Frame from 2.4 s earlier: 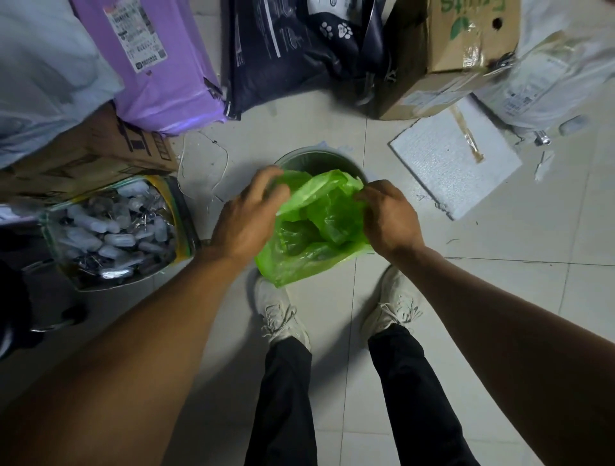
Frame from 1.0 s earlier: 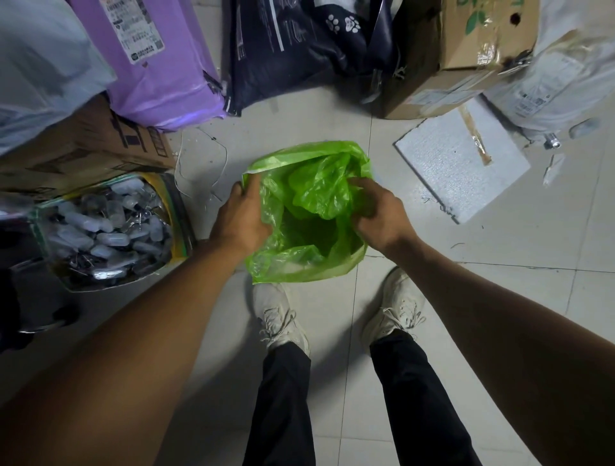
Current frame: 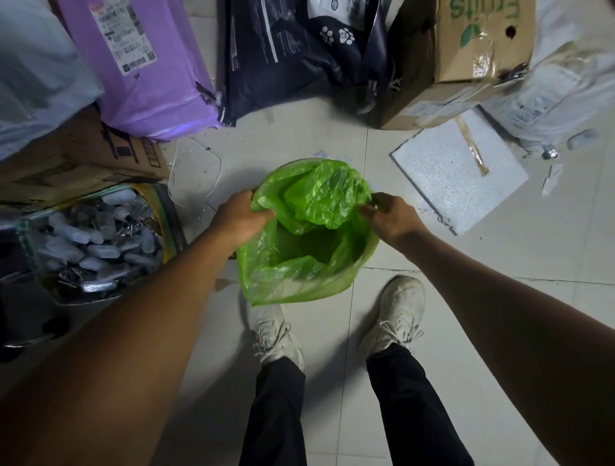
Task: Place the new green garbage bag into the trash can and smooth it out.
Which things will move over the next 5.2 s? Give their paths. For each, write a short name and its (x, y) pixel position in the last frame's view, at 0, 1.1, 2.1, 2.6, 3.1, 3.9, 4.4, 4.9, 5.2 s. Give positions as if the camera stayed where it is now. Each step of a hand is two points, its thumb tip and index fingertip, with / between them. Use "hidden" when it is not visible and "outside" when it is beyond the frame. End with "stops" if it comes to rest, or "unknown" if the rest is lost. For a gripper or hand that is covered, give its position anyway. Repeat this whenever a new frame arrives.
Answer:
green plastic garbage bag: (307, 231) (305, 219) (323, 212) (329, 211) (330, 210) (322, 209) (319, 213) (316, 219) (316, 219)
left hand: (275, 211)/(269, 208) (260, 240)/(245, 211) (262, 228)/(252, 183) (260, 223)/(254, 183) (261, 221)/(252, 181) (258, 219)/(245, 173) (268, 212)/(237, 172) (252, 256)/(230, 193) (248, 302)/(229, 229)
right hand: (359, 206)/(363, 202) (355, 240)/(353, 214) (315, 233)/(301, 200) (309, 236)/(302, 214) (307, 236)/(308, 212) (296, 225)/(292, 192) (295, 243)/(292, 202) (324, 294)/(324, 229) (362, 340)/(365, 269)

